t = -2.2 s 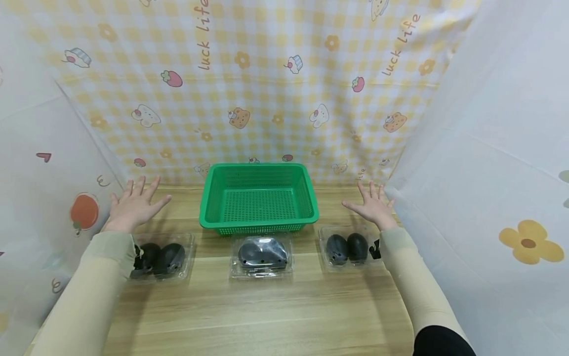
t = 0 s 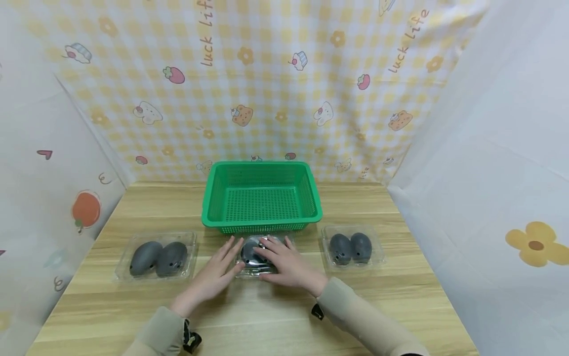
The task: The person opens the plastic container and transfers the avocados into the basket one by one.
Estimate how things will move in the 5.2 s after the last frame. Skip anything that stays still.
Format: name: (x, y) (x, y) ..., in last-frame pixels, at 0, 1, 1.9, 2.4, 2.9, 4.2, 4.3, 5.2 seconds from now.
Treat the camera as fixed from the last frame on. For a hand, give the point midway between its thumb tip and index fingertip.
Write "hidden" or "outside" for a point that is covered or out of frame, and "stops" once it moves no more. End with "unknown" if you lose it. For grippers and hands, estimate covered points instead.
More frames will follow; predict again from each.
left hand: (238, 252) (236, 259) (238, 268) stops

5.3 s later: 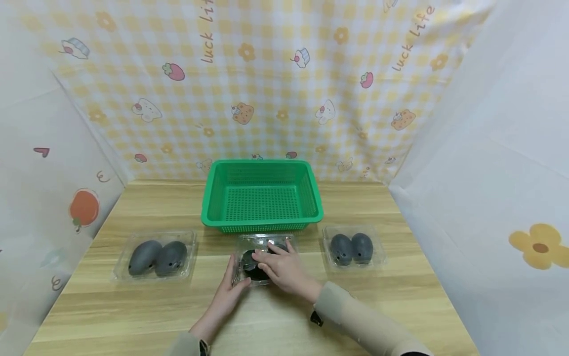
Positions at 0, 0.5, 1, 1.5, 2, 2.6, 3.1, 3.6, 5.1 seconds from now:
clear plastic clamshell container: (265, 259) (266, 258) (267, 259) (267, 260) (266, 260) (266, 263) (263, 268) (262, 270) (271, 270)
dark avocado: (277, 254) (277, 254) (277, 254) (277, 254) (277, 254) (279, 268) (275, 276) (269, 282) (248, 284)
left hand: (237, 268) (238, 267) (238, 268) (238, 267) (237, 268) (232, 267) (226, 265) (221, 259) (217, 241)
right hand: (251, 264) (250, 269) (265, 270) (274, 270) (277, 264) (277, 265) (277, 264) (278, 261) (313, 266)

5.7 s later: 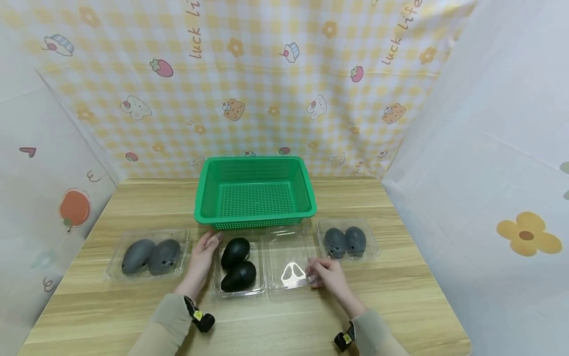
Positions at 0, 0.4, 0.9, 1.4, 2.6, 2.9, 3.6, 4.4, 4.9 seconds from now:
left hand: (209, 234) (210, 233) (209, 243) (210, 252) stops
right hand: (306, 264) (304, 266) (302, 266) (302, 267) (298, 268) (284, 266) (245, 275) (233, 278) (231, 280)

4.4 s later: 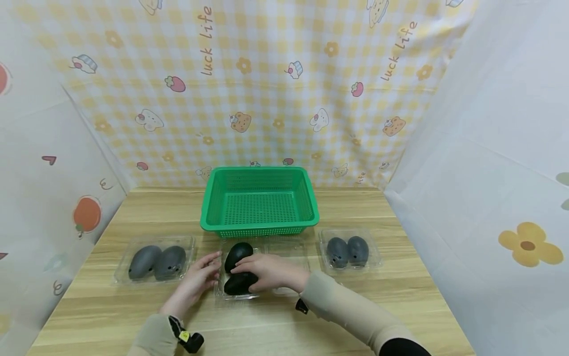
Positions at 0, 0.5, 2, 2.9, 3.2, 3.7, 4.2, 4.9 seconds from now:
dark avocado: (242, 283) (241, 282) (239, 281) (241, 279) (242, 276) (245, 272) (247, 266) (252, 258)
right hand: (236, 282) (235, 284) (234, 285) (237, 281) (239, 279) (242, 275) (246, 270) (251, 261)

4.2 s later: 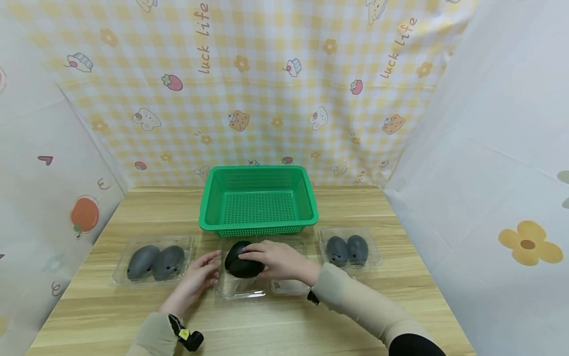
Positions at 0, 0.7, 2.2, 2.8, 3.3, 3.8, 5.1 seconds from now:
dark avocado: (246, 266) (251, 258) (258, 233) (261, 219) (263, 210) (266, 200) (278, 193)
right hand: (245, 270) (249, 261) (256, 235) (259, 222) (261, 214) (263, 203) (274, 194)

